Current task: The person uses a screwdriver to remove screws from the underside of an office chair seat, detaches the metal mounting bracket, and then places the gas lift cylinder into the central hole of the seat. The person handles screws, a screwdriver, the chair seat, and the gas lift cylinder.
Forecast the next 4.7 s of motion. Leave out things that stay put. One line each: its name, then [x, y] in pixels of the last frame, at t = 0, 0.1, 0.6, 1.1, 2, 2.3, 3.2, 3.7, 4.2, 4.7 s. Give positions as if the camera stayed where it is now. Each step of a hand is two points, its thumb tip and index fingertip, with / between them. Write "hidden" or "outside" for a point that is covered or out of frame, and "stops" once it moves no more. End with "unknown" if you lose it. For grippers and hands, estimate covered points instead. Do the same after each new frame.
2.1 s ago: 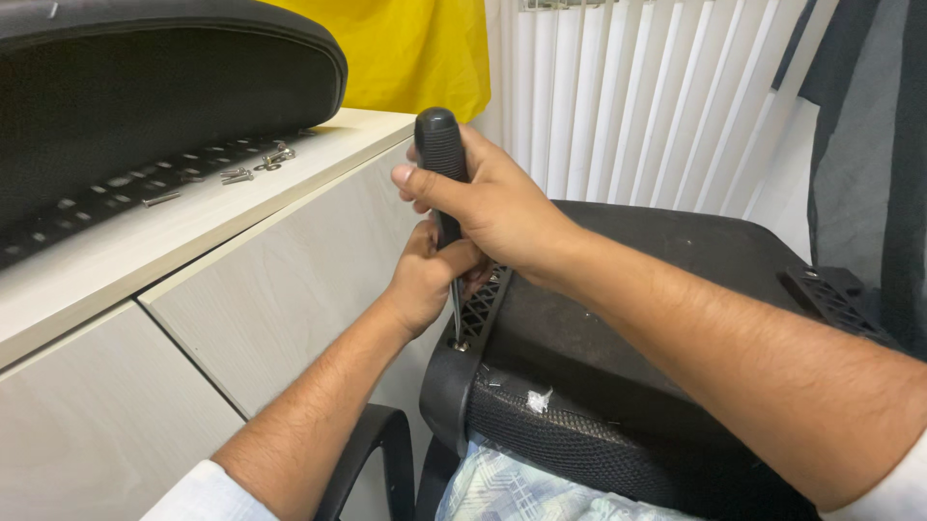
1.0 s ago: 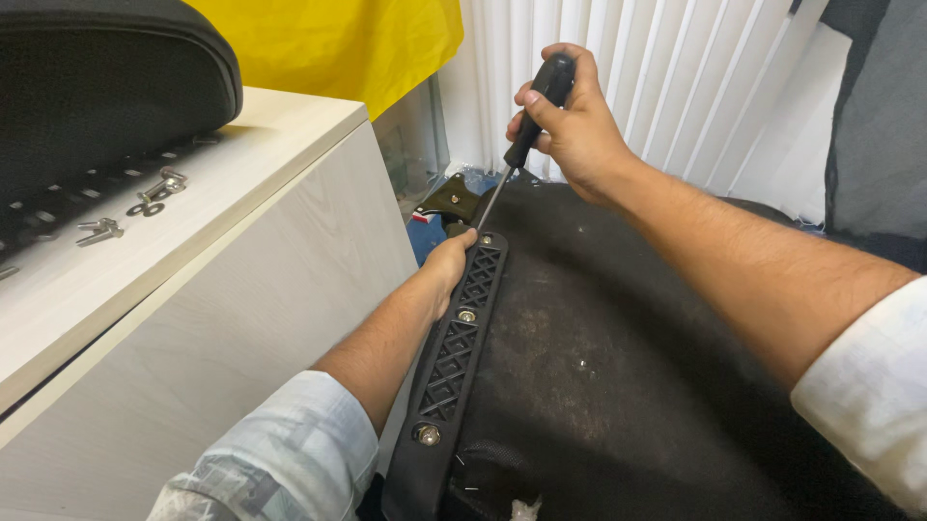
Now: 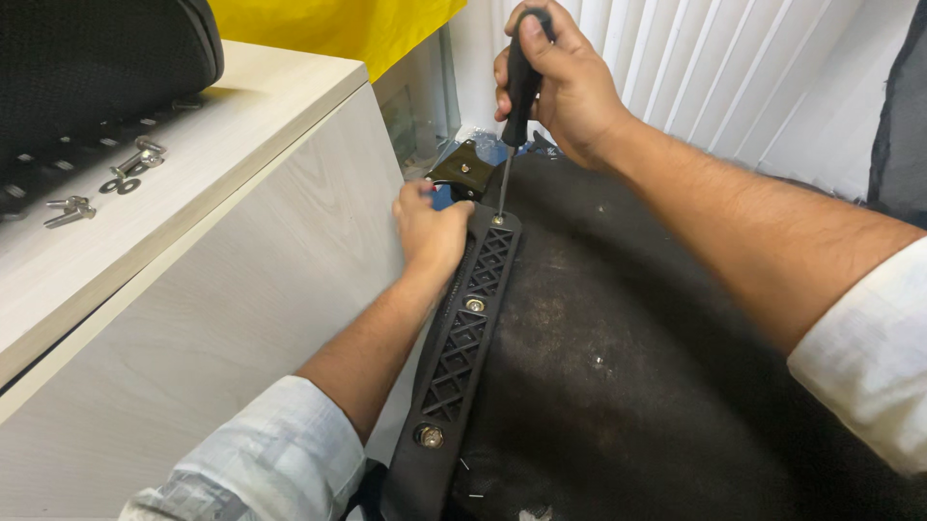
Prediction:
black-handled screwdriver: [517, 119] [506, 118] [491, 116] [488, 118] [488, 113] [491, 112] [484, 119] [499, 108] [492, 113] [485, 116]
left hand: [466, 202]/[429, 184] [488, 180]/[459, 134] [521, 108]/[515, 143] [521, 137]/[504, 149] [516, 120]/[508, 146] [525, 124]/[516, 148] [517, 124]/[507, 145] [527, 125]/[519, 145] [522, 123]/[508, 150] [514, 128]/[507, 153]
right hand: [534, 20]/[514, 37] [509, 29]/[497, 41] [471, 42]/[462, 33] [453, 73]/[450, 41] [465, 57]/[451, 23] [469, 62]/[462, 38] [456, 79]/[451, 38] [486, 59]/[479, 14] [466, 74]/[492, 44] [467, 74]/[468, 36]

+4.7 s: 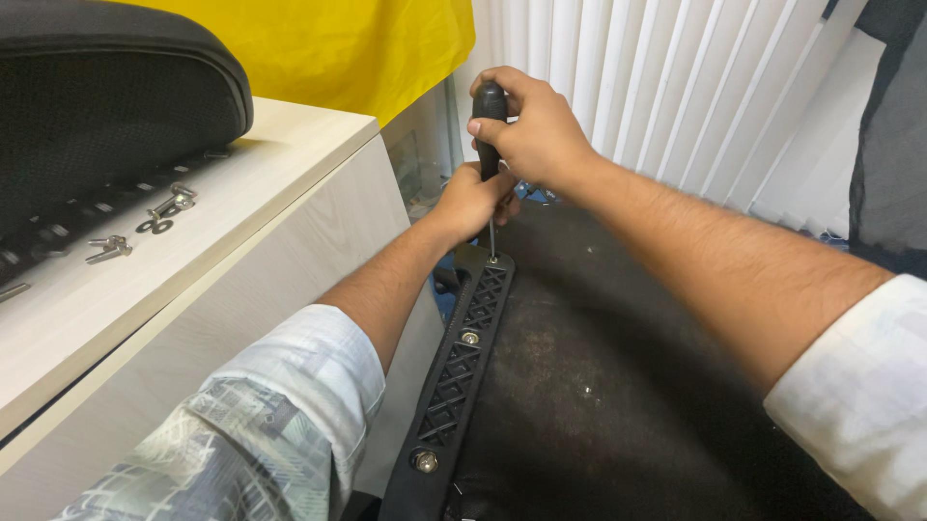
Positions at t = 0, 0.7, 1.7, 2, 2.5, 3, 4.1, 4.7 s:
black-handled screwdriver: [490, 162] [480, 167] [589, 239] [603, 270] [574, 323] [440, 236] [209, 213] [225, 208]
left hand: [517, 172]/[511, 195] [508, 176]/[509, 205] [513, 249]/[520, 248] [503, 270]/[501, 263] [514, 245]/[518, 269] [387, 212]/[428, 210] [216, 242]/[248, 234] [212, 235]/[265, 223]
right hand: [473, 127]/[474, 95] [458, 136]/[456, 100] [634, 204]/[638, 216] [640, 244]/[637, 260] [562, 334]/[564, 353] [479, 285]/[462, 245] [344, 265]/[341, 264] [447, 268]/[435, 275]

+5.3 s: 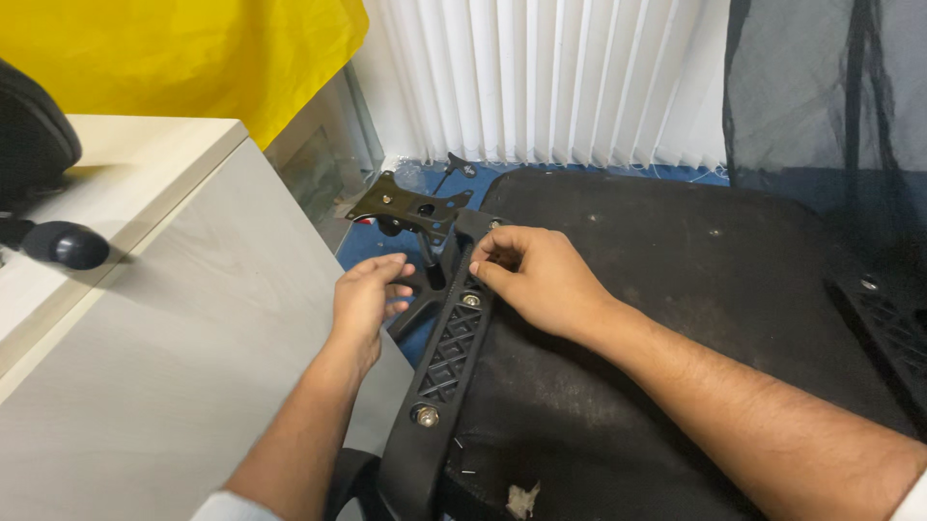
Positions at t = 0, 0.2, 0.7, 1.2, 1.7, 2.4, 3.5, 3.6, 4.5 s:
gas lift cylinder with metal mounting bracket: [407, 207] [407, 207] [407, 207] [409, 201] [410, 204] [422, 223] [453, 211] [460, 216] [434, 236]
left hand: [395, 263]/[403, 261] [423, 248]/[426, 252] [446, 228]/[443, 233] [436, 244]/[436, 245] [427, 245]/[429, 243] [418, 265]/[419, 276] [457, 222]/[454, 234] [433, 217]/[449, 238] [421, 242]/[439, 259]
right hand: [476, 269]/[476, 269] [501, 252]/[504, 250] [519, 223]/[519, 223] [485, 243]/[490, 207] [489, 242]/[493, 214] [488, 242]/[494, 214] [491, 246]/[499, 221] [513, 227]/[516, 211] [577, 193]/[551, 196]

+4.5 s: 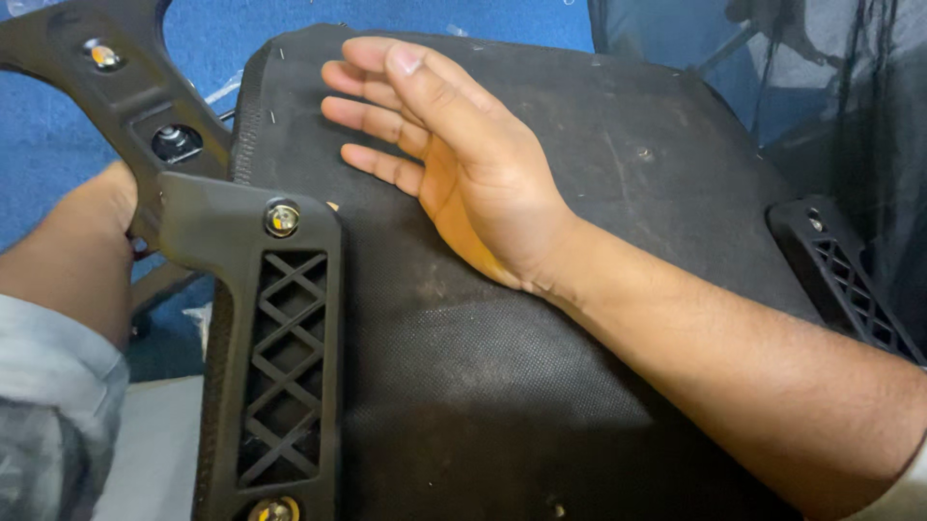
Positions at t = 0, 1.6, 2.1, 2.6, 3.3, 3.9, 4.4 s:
gas lift cylinder with metal mounting bracket: [145, 109] outside outside outside outside [430, 94] [481, 182]
left hand: [146, 104]/[200, 130] outside outside outside outside outside outside
right hand: [407, 50]/[347, 42] [475, 165]/[429, 155] unknown

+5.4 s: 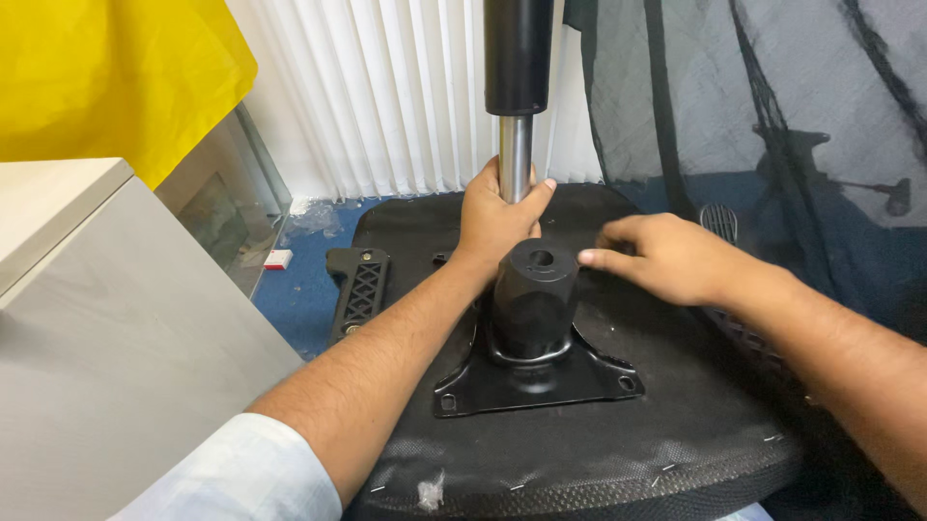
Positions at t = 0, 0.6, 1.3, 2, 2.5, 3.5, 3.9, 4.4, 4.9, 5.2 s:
black chair seat with armrests: [543, 340] [543, 340] [515, 321] [508, 321] [515, 338] stops
gas lift cylinder with metal mounting bracket: [530, 297] [521, 279] [501, 292] [501, 292] [501, 292] [512, 284] [513, 265] [511, 261] stops
left hand: [553, 181]/[529, 183] [456, 196]/[432, 170] [371, 290]/[345, 285] [352, 300]/[325, 298] [432, 335]/[426, 269] [487, 359]/[456, 312] [486, 326]/[461, 274] [482, 325]/[469, 275] [443, 316]/[444, 306] [416, 339]/[426, 325]
right hand: [585, 254]/[601, 252] [518, 306]/[529, 234] [672, 273]/[743, 280] [671, 290]/[712, 292] [602, 266]/[587, 219] [532, 353]/[508, 250] [527, 322]/[511, 242] [530, 316]/[513, 231] [597, 308]/[594, 284] [616, 362]/[611, 315]

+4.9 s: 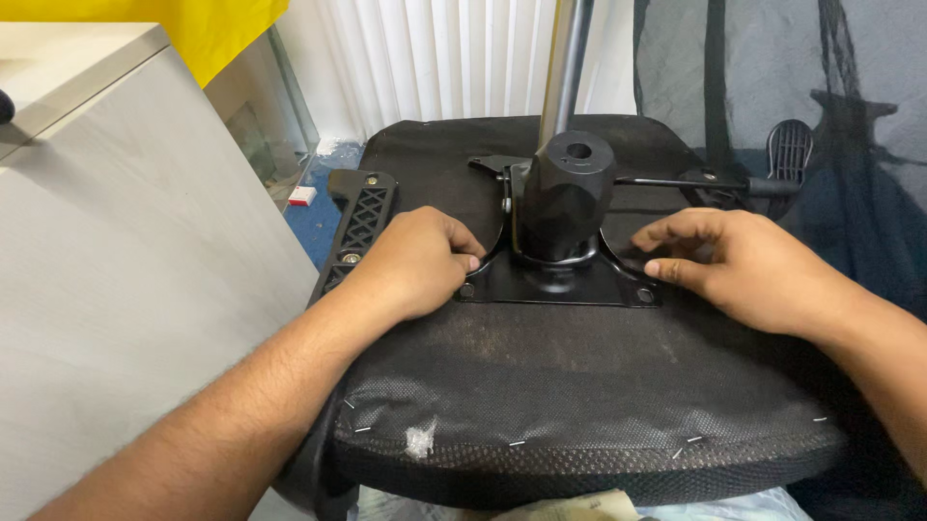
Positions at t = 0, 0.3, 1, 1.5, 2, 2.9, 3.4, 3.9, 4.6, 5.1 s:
left hand: [476, 261]/[477, 253] [447, 281]/[457, 270] [462, 293]/[469, 264] [464, 288]/[477, 266] [461, 279]/[477, 268] [466, 296]/[469, 267] stops
right hand: [639, 265]/[636, 242] [654, 322]/[651, 277] [674, 306]/[679, 288] [677, 298]/[681, 277] [675, 296]/[681, 277] [668, 303]/[668, 267] [664, 295]/[670, 274] [658, 292]/[659, 277] [653, 309]/[653, 276] [644, 293]/[651, 263]

